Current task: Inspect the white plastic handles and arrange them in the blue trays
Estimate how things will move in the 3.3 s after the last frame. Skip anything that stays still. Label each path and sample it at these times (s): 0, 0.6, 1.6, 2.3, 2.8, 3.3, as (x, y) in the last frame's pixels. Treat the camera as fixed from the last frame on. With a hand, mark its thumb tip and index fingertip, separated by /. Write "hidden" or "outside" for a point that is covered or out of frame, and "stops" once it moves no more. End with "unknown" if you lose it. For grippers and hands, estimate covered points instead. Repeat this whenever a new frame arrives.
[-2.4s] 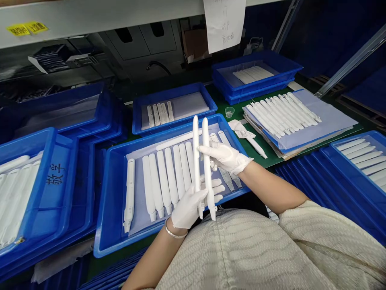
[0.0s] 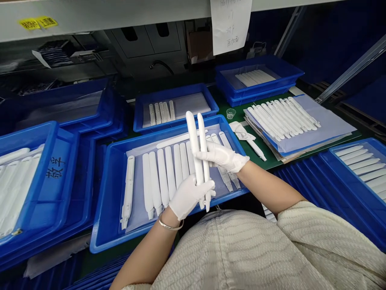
left hand: (217, 180)/(210, 181) (220, 186)/(213, 175) (214, 191)/(208, 183) (211, 191)/(206, 189) (209, 188)/(204, 186) (206, 183)/(202, 191)
right hand: (194, 153)/(198, 155) (193, 151)/(202, 154) (189, 132)/(203, 136) (194, 142)/(195, 146) (193, 143)/(203, 148) (198, 144)/(198, 147)

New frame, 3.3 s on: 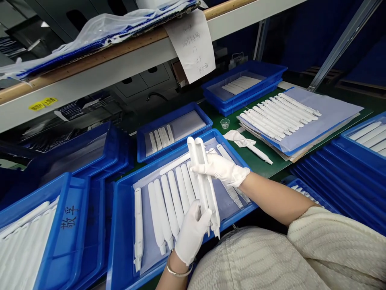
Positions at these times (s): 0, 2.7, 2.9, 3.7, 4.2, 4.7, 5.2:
pair of white plastic handles: (203, 184) (214, 195) stops
pair of white plastic handles: (190, 185) (190, 185) (187, 199) (184, 199) (195, 191) (182, 189) (193, 205)
left hand: (210, 206)/(208, 214) (205, 224)/(209, 222) (204, 225)/(209, 226) (195, 241)/(205, 213) (215, 231)/(218, 210) (210, 236)/(216, 230) (215, 265)/(224, 253)

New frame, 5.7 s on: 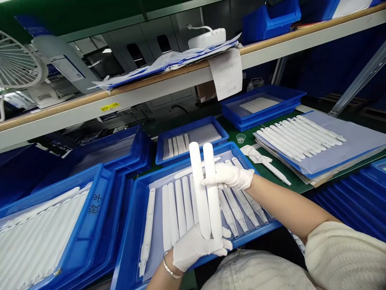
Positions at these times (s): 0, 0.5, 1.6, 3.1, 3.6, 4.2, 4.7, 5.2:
pair of white plastic handles: (206, 193) (213, 182) (212, 182) (215, 185) (220, 204) (209, 187) (216, 188) (215, 185)
left hand: (226, 248)/(229, 235) (231, 228)/(230, 218) (214, 191)/(217, 188) (226, 199)/(222, 197) (207, 199)/(233, 200) (222, 191)/(217, 194) (228, 203)/(225, 197) (229, 208)/(222, 195)
right hand: (202, 184)/(199, 183) (205, 170)/(206, 168) (205, 163)/(211, 171) (211, 156)/(212, 167) (217, 164)/(209, 172) (205, 170)/(208, 174) (205, 168)/(213, 174) (204, 170)/(211, 174)

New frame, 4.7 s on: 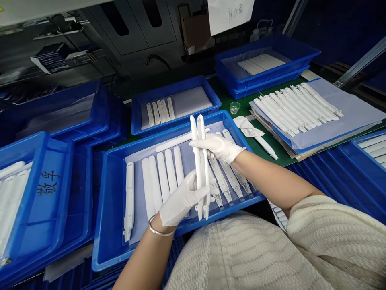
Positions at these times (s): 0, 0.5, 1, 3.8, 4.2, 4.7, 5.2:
pair of white plastic handles: (201, 166) (200, 162) (198, 158) (206, 185) stops
pair of white plastic handles: (175, 170) (175, 170) (175, 170) (175, 170) (162, 190) (173, 181) (181, 168)
left hand: (214, 184)/(210, 175) (215, 188)/(207, 172) (214, 187)/(208, 176) (186, 211)/(185, 221) (171, 199)/(168, 193) (199, 221)/(201, 184) (207, 204)/(210, 206)
right hand: (188, 143)/(198, 149) (186, 145)/(196, 150) (186, 152)/(191, 153) (155, 155)/(162, 150) (144, 144)/(161, 143) (149, 123)/(166, 128) (171, 180)/(171, 192)

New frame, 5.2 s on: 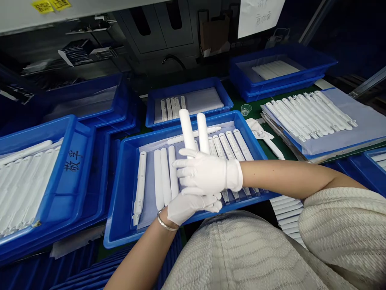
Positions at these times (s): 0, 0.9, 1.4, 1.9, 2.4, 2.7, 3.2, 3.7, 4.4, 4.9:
pair of white plastic handles: (197, 158) (198, 157) (202, 155) (202, 155) (203, 154) (199, 146) (202, 154) (202, 155) (216, 196) (207, 161)
left hand: (217, 195)/(219, 199) (218, 201)/(222, 186) (223, 199)/(224, 195) (223, 202)/(225, 193) (218, 178)/(211, 169) (206, 166)/(200, 164) (210, 170)/(208, 161) (216, 177)/(212, 169) (197, 195)/(232, 197) (218, 172)/(213, 176)
right hand: (186, 168)/(186, 179) (202, 121)/(198, 147) (199, 143)/(201, 149) (198, 159)/(195, 155) (198, 155)/(198, 152) (201, 139)/(205, 145) (199, 146)/(198, 151) (196, 149)/(199, 154) (218, 155)/(197, 162) (201, 148)/(202, 153)

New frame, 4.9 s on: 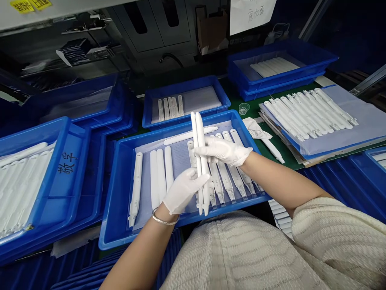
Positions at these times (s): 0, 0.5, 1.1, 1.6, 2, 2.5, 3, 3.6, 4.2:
pair of white plastic handles: (201, 163) (203, 165) (202, 165) (198, 162) (198, 173) (194, 162) (193, 163) (195, 166) (187, 170)
left hand: (211, 174)/(207, 178) (219, 195)/(213, 175) (219, 202)/(211, 168) (213, 196)/(207, 177) (210, 209)/(205, 190) (199, 187)/(193, 182) (198, 184)/(193, 181) (195, 184)/(192, 186) (186, 177)/(186, 180)
right hand: (192, 150)/(195, 154) (191, 149)/(201, 153) (189, 151)/(199, 154) (187, 154)/(194, 153) (195, 120)/(200, 133) (194, 136)/(193, 141) (193, 134)/(194, 133) (203, 118)/(203, 125) (185, 135)/(185, 133)

